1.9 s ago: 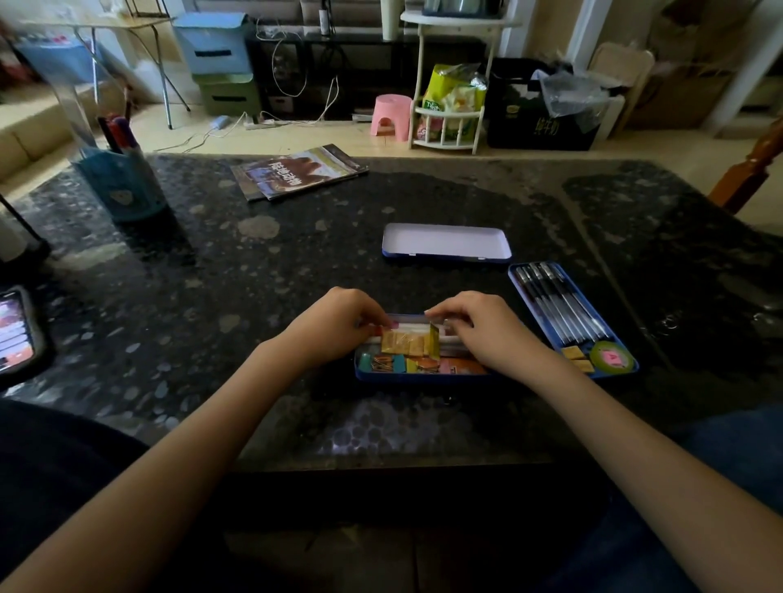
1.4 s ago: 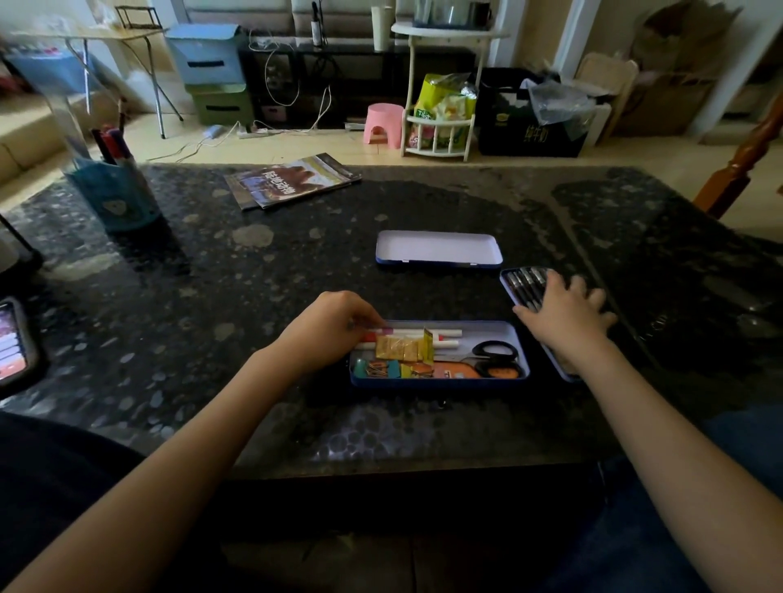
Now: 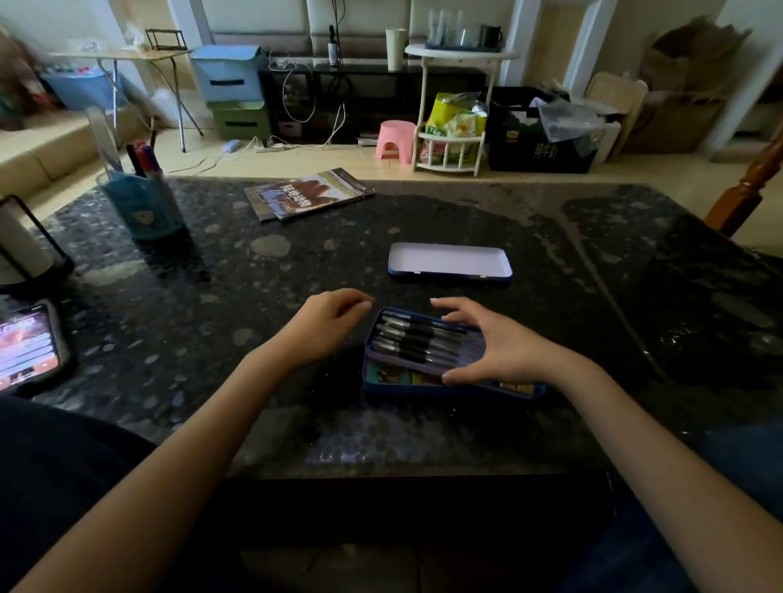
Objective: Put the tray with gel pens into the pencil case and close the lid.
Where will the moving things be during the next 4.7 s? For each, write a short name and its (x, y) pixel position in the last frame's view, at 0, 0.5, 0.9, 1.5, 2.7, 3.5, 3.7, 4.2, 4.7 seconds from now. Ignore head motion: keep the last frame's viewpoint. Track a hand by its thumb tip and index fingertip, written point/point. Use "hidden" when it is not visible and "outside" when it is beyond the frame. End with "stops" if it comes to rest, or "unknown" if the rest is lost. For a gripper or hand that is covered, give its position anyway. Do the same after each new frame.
blue tray with gel pens: (443, 348) (446, 356) (448, 357) (447, 359) (434, 362) stops
left hand: (370, 301)/(377, 296) (407, 381)/(400, 315) (406, 387)/(404, 322) (388, 392)/(388, 318) (348, 335)/(368, 332) (353, 331)/(364, 330) (356, 334)/(364, 332) (357, 332)/(366, 331) (359, 333)/(369, 327)
right hand: (436, 379)/(427, 298) (439, 384)/(420, 316) (445, 385)/(424, 316) (464, 336)/(460, 332) (458, 336)/(454, 335) (458, 319)/(458, 320) (460, 319)/(459, 325) (460, 314)/(460, 323) (467, 301)/(464, 317)

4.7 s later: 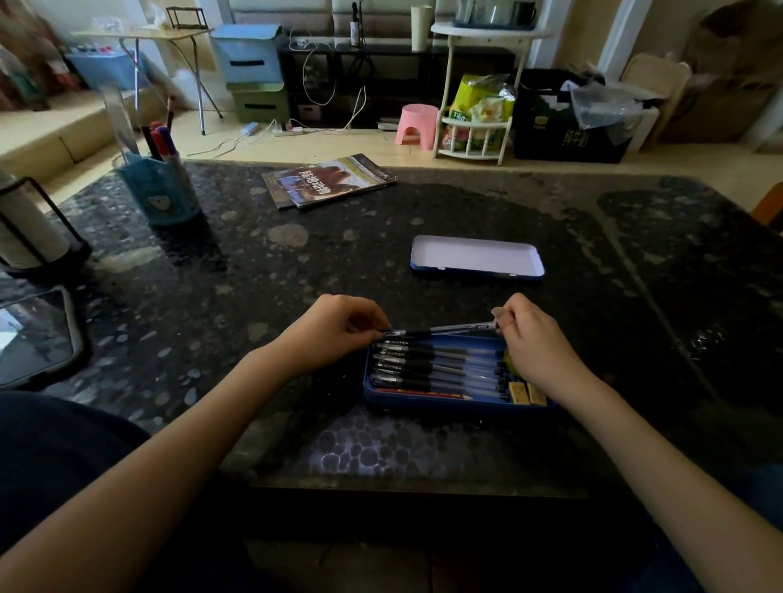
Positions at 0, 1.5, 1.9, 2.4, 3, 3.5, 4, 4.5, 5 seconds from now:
right hand: (498, 304)/(494, 321) (476, 344)/(477, 339) (473, 345)/(475, 342) (481, 357)/(478, 353) (482, 356)/(472, 342) (481, 360)/(476, 351) (477, 362)/(471, 352) (472, 356)/(470, 352) (479, 366)/(478, 361)

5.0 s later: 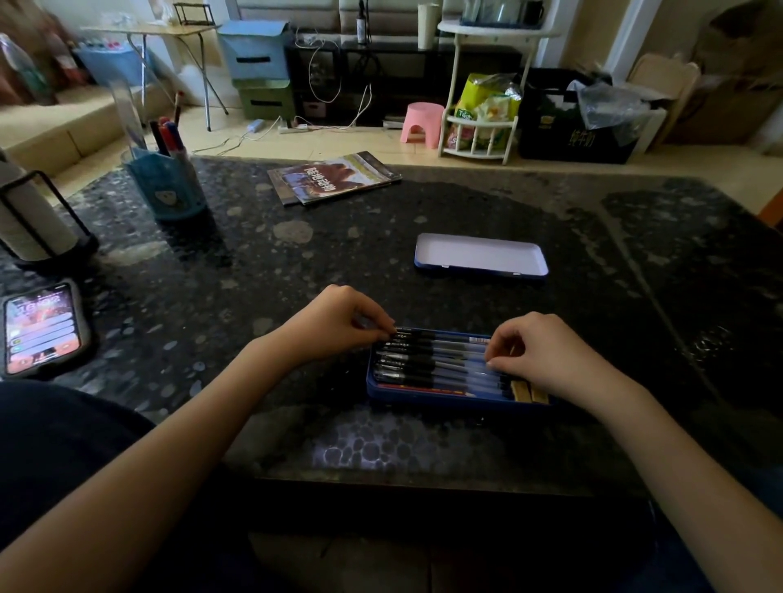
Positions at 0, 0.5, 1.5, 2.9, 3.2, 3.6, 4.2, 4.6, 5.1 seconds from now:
left hand: (384, 335)/(397, 330) (387, 347)/(386, 341) (384, 354)/(389, 344) (380, 355)/(383, 349) (380, 356)/(380, 352) (377, 357)/(383, 353) (377, 357)/(382, 354) (379, 357)/(387, 352) (380, 358)/(388, 352)
right hand: (482, 364)/(480, 358) (473, 374)/(476, 368) (475, 366)/(468, 358) (462, 369)/(464, 366) (463, 365)/(467, 366) (464, 369)/(465, 368) (471, 379)/(471, 374) (474, 391)/(474, 384) (475, 384)/(474, 369)

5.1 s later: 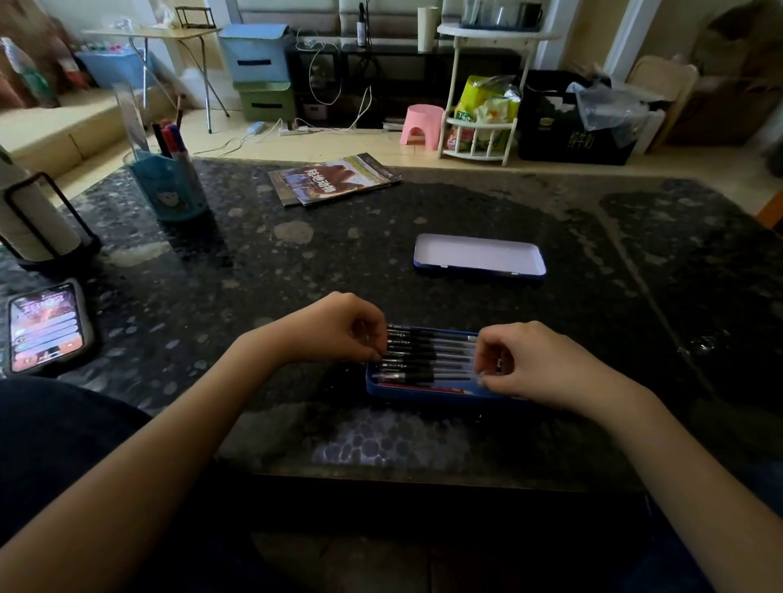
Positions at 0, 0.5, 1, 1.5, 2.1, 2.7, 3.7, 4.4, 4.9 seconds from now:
left hand: (379, 356)/(387, 350) (390, 368)/(389, 358) (387, 371)/(386, 363) (387, 373)/(382, 365) (372, 324)/(388, 324) (358, 328)/(391, 322) (363, 327)/(393, 324) stops
right hand: (473, 382)/(472, 367) (469, 390)/(467, 370) (465, 389)/(466, 373) (470, 386)/(468, 380) (494, 339)/(479, 316) (517, 355)/(518, 332) (521, 380)/(525, 370) (518, 296)/(514, 286) (509, 274)/(505, 275)

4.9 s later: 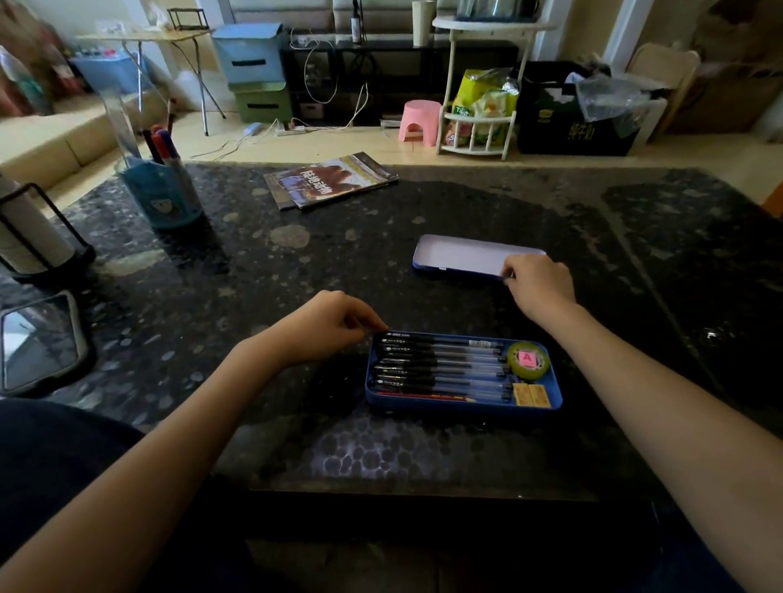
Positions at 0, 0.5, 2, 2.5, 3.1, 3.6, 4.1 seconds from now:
blue pencil case base: (464, 397) (464, 397) (464, 397) (464, 397) (464, 397) (452, 415) (458, 416)
printed pencil case lid: (477, 257) (438, 257) (458, 369) (456, 368) (456, 367) (452, 371) (459, 373)
left hand: (365, 330)/(390, 329) (375, 278)/(342, 221) (396, 353)/(390, 335) (394, 355)/(383, 339) (424, 348)/(419, 318) (431, 404)/(411, 311) (402, 407)/(396, 315)
right hand: (510, 273)/(506, 275) (490, 248)/(483, 243) (492, 416)/(476, 320) (458, 389)/(475, 326) (442, 365)/(463, 319) (452, 400)/(459, 318) (503, 416)/(523, 328)

